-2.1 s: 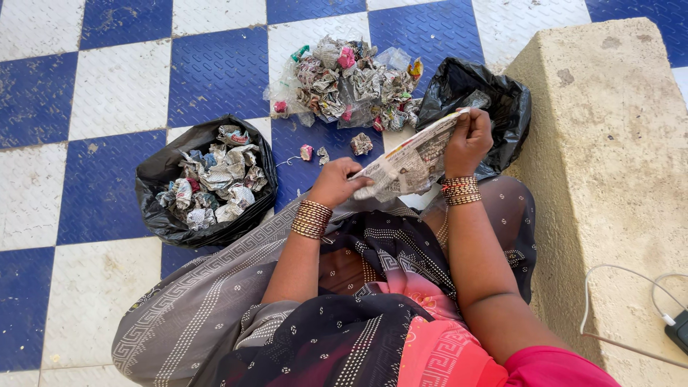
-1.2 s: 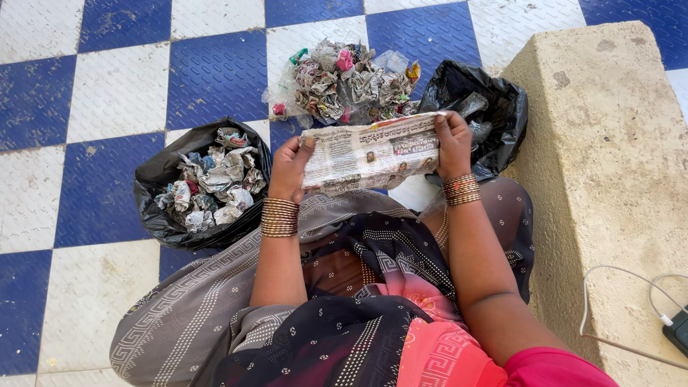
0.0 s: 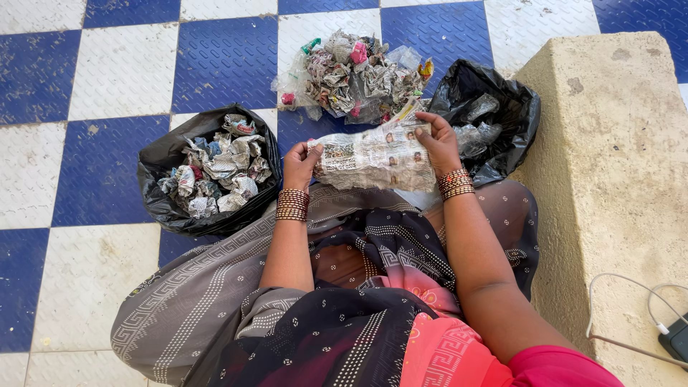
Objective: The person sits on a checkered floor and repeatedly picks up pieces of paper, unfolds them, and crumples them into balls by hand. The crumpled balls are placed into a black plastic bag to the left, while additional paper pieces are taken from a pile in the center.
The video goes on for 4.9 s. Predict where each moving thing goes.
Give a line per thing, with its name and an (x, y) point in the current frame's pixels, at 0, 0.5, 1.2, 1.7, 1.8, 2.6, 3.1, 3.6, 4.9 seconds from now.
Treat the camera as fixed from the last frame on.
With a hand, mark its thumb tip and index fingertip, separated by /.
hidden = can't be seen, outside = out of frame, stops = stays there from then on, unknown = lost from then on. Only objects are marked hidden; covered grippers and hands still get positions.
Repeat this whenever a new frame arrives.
newspaper sheet: (374, 157) (371, 150) (388, 151) (393, 151) (393, 154) (387, 149) (365, 148) (288, 147) (309, 171)
left hand: (320, 145)/(319, 148) (315, 143)/(315, 143) (343, 172)/(343, 167) (390, 207)/(382, 194) (388, 206)/(380, 194) (369, 215)/(350, 213) (294, 157)/(301, 164) (267, 160)/(299, 153) (305, 166)/(296, 148)
right hand: (416, 131)/(416, 115) (425, 124)/(426, 111) (432, 118)/(430, 106) (421, 124)/(416, 115) (422, 125)/(416, 115) (418, 120)/(415, 111) (359, 128)/(350, 116) (257, 209)/(231, 189) (323, 166)/(324, 160)

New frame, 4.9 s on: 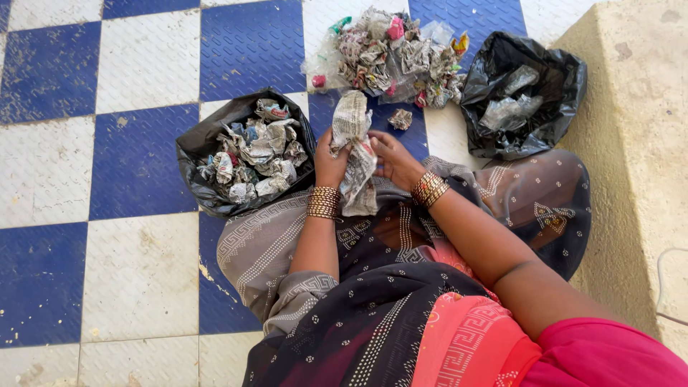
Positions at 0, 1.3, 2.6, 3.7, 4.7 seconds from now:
newspaper sheet: (354, 148) (354, 143) (355, 150) (373, 155) (372, 158)
left hand: (348, 144)/(338, 125) (340, 139)/(337, 131) (355, 153)/(346, 145) (368, 159)/(372, 145) (373, 165)/(376, 148)
right hand: (373, 142)/(368, 136) (374, 158)/(377, 125) (358, 168)/(363, 140) (381, 153)/(379, 147) (379, 152)/(378, 146)

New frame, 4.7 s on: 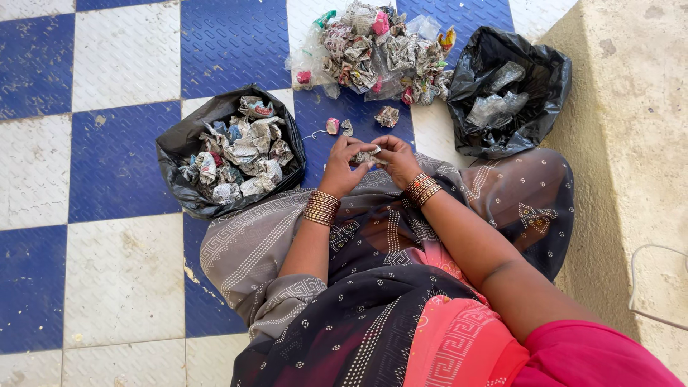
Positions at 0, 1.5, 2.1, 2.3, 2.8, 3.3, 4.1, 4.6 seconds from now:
newspaper sheet: (368, 157) (368, 140) (360, 143) (364, 144) (368, 151) (369, 154) (329, 132) (228, 154)
left hand: (369, 164)/(373, 147) (360, 143)/(348, 141) (356, 144)/(356, 133) (360, 142)/(360, 138) (361, 146)/(361, 147) (366, 148)/(364, 152) (323, 131)/(318, 136) (228, 152)/(220, 149)
right hand: (375, 151)/(373, 145) (368, 146)/(371, 137) (362, 152)/(358, 142) (366, 147)/(365, 143) (364, 159)/(364, 140) (370, 155)/(369, 148) (361, 145)/(359, 130) (375, 161)/(370, 160)

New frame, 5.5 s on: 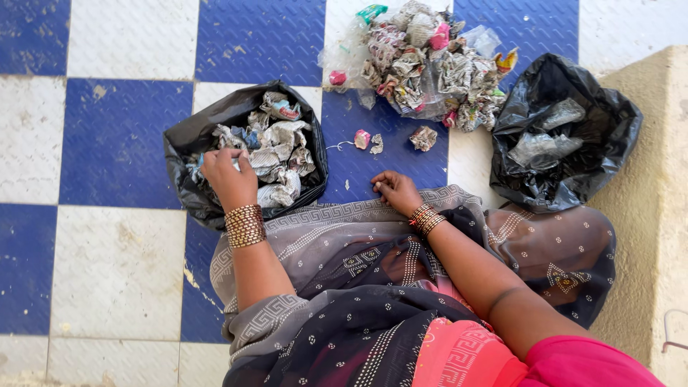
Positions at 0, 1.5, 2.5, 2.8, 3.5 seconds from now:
clear plastic wrapper with pink piece: (339, 74) (355, 93) (364, 138) (350, 173) (383, 182)
left hand: (249, 156)/(244, 156) (334, 141)/(333, 143) (327, 141)/(327, 143) (336, 147)/(329, 139) (354, 156)/(369, 160)
right hand: (378, 184)/(373, 183) (352, 114)/(354, 102) (377, 142)/(374, 130) (373, 163)/(361, 144) (393, 181)/(395, 164)

